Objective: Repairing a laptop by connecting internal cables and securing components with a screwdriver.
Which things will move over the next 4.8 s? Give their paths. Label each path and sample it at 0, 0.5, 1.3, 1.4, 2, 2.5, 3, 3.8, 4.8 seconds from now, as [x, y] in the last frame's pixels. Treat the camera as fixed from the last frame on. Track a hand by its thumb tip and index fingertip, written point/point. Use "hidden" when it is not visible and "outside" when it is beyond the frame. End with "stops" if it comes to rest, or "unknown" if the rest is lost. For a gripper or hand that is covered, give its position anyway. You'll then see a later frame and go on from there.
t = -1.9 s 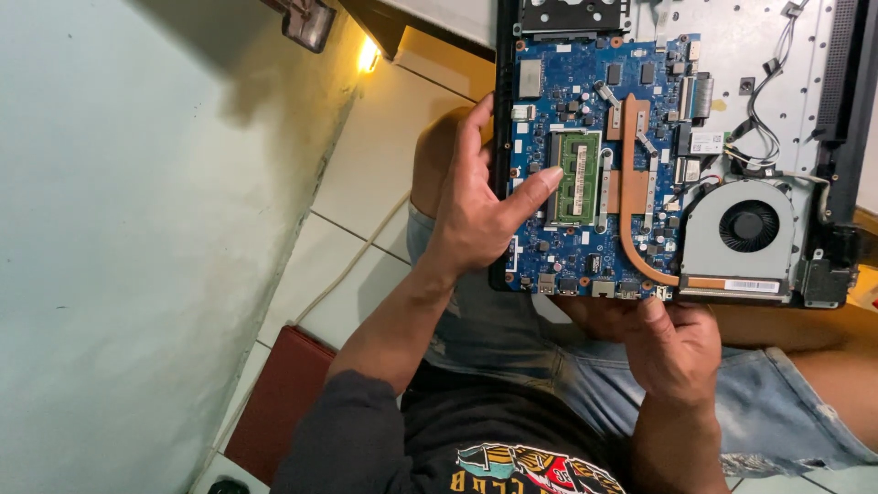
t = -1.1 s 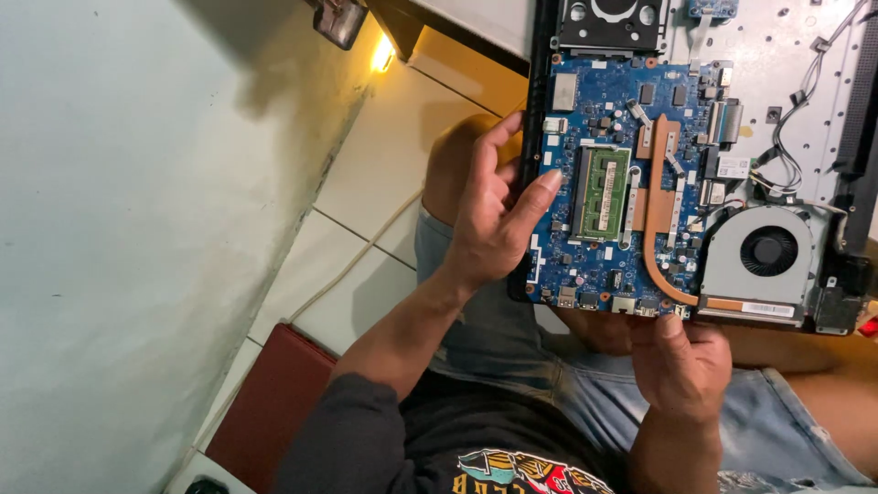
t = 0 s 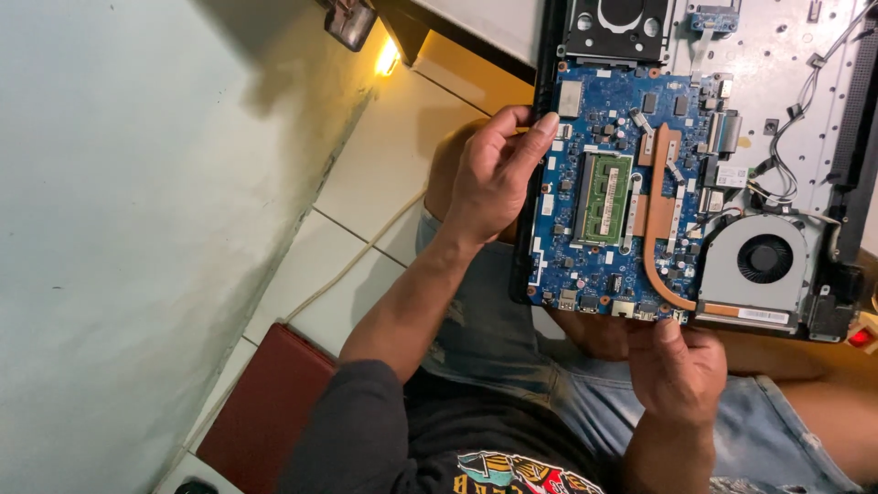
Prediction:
opened laptop with exposed blue motherboard: [715, 134] [712, 136] [704, 123] [703, 124] [701, 129] [689, 115] [680, 93] [600, 161] [635, 107]
left hand: [553, 125]/[556, 139] [546, 150]/[563, 130] [537, 225]/[541, 162] [536, 233]/[544, 171] [553, 242]/[556, 184] [544, 216]/[556, 195] [519, 222]/[505, 256] [496, 306]/[516, 266] [452, 25]/[520, 46]
right hand: [667, 323]/[658, 278] [666, 324]/[647, 293] [666, 317]/[642, 291] [665, 317]/[642, 291] [664, 320]/[643, 288] [656, 317]/[627, 301] [829, 316]/[824, 310] [677, 376]/[642, 305] [877, 260]/outside

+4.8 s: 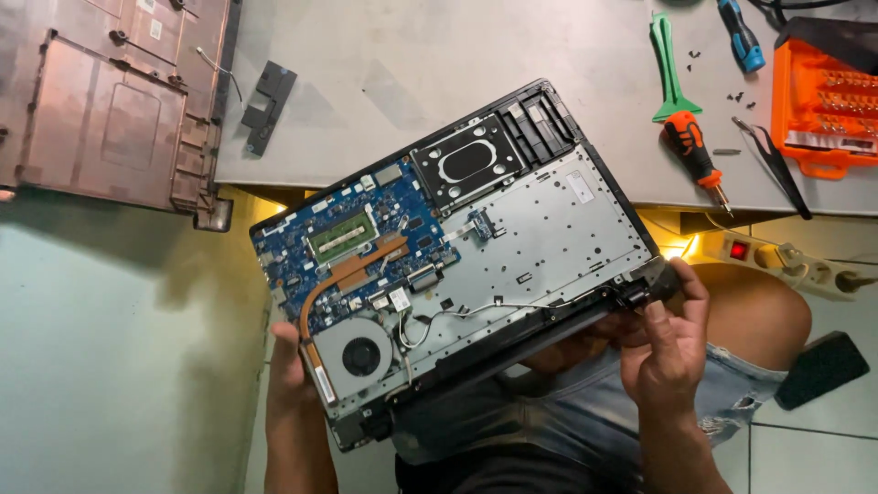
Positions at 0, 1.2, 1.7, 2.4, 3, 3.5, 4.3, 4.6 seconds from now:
opened laptop with exposed blue motherboard: [460, 261] [476, 169] [472, 162] [477, 164] [468, 167] stops
left hand: [281, 304]/[346, 279] [263, 293]/[280, 262] [275, 293]/[263, 272] [292, 271]/[264, 273] [444, 230]/[438, 208] [437, 229]/[446, 221] [439, 240]/[458, 211] [441, 240]/[456, 224]
right hand: [658, 307]/[679, 264] [654, 305]/[698, 258] [670, 300]/[694, 258] [672, 304]/[686, 265] [645, 280]/[654, 249] [596, 265]/[598, 247] [623, 262]/[627, 237] [811, 200]/[824, 188]

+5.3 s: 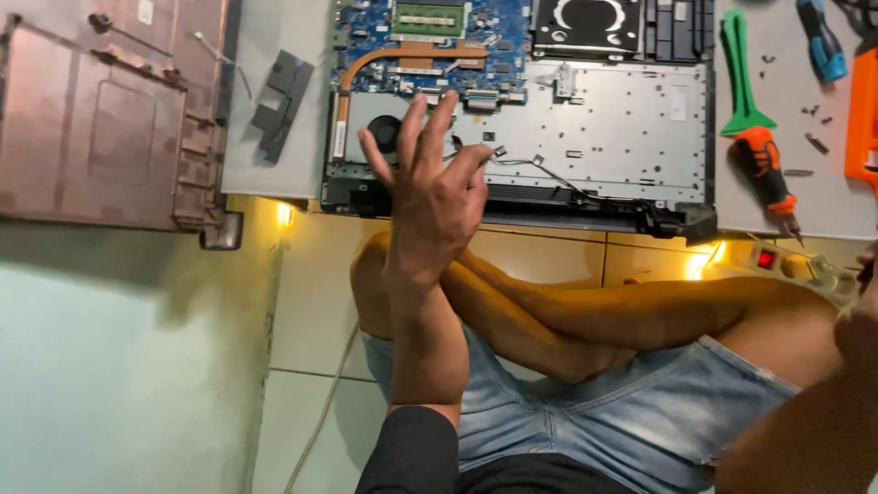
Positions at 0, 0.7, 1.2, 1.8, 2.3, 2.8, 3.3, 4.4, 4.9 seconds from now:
black curved tweezers: [866, 274] [534, 140] [498, 149] [520, 162] [535, 160] [543, 159] [547, 158] [569, 154] [527, 140]
left hand: [478, 172]/[489, 161] [478, 171]/[487, 159] [481, 170]/[486, 159] [479, 173]/[486, 156] [477, 174]/[493, 152] [474, 166]/[484, 153] [476, 166]/[492, 129] [477, 163]/[490, 142] [477, 173]/[489, 146]
right hand: [866, 261]/[861, 263] [553, 146]/[553, 131] [532, 153]/[536, 141] [547, 158]/[548, 149] [555, 162]/[560, 153] [560, 168]/[562, 156] [572, 171]/[566, 156] [565, 178]/[557, 155] [520, 150]/[528, 138]

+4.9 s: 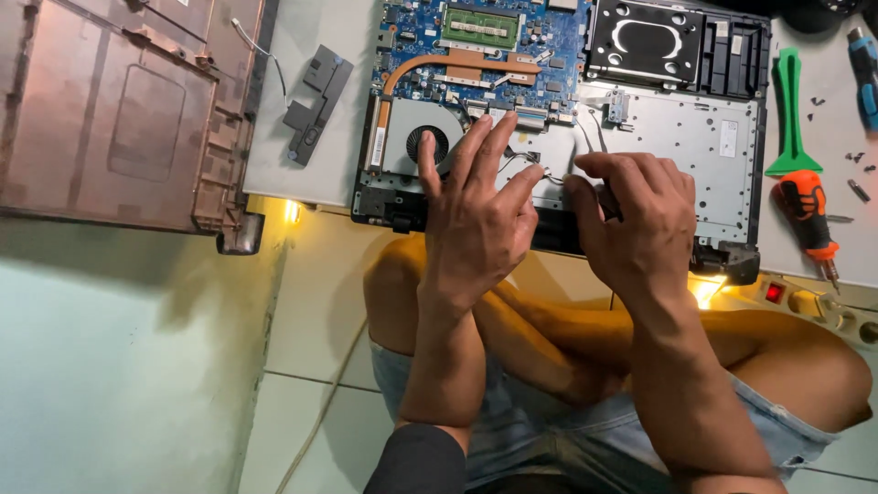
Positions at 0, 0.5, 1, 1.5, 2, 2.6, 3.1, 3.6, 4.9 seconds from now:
black curved tweezers: [604, 181] [601, 179] [601, 216] [594, 207] [622, 206] [680, 339] [680, 347] [676, 355] [699, 328]
left hand: [524, 200]/[540, 174] [526, 203]/[545, 163] [527, 194]/[542, 161] [527, 198]/[540, 159] [525, 190]/[535, 165] [526, 203]/[545, 181] [530, 202]/[554, 173] [541, 198]/[557, 173] [543, 224]/[518, 180]
right hand: [571, 181]/[582, 169] [582, 181]/[579, 169] [591, 214]/[594, 204] [580, 199]/[578, 195] [614, 195]/[615, 198] [692, 354]/[680, 331] [686, 358]/[669, 340] [684, 379]/[668, 352] [696, 339]/[681, 322]

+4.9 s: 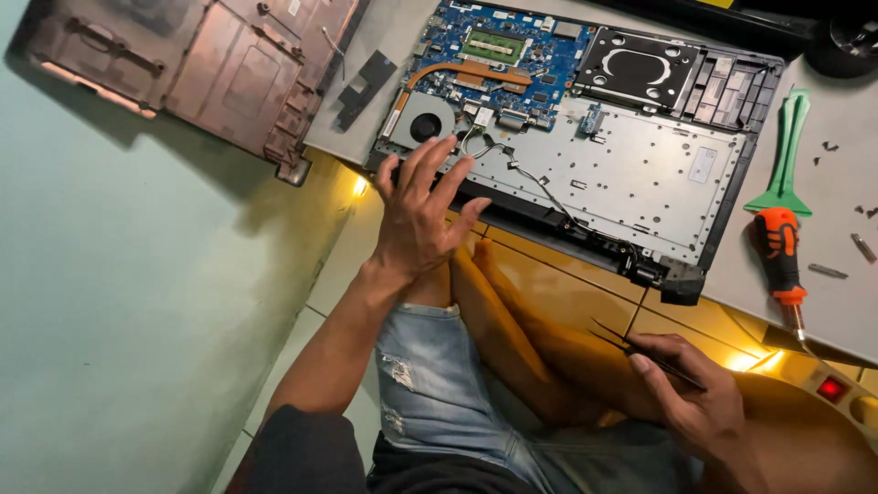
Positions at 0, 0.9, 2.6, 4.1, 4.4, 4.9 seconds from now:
black curved tweezers: [648, 354] [630, 359] [823, 259] hidden hidden hidden
left hand: [484, 200]/[471, 161] [431, 275]/[432, 251] [299, 331]/[300, 311] [398, 134]/[403, 95] stops
right hand: [638, 362]/[631, 343] [621, 363]/[628, 355] outside [440, 194]/[451, 143] [433, 189]/[462, 133] [432, 189]/[463, 127]

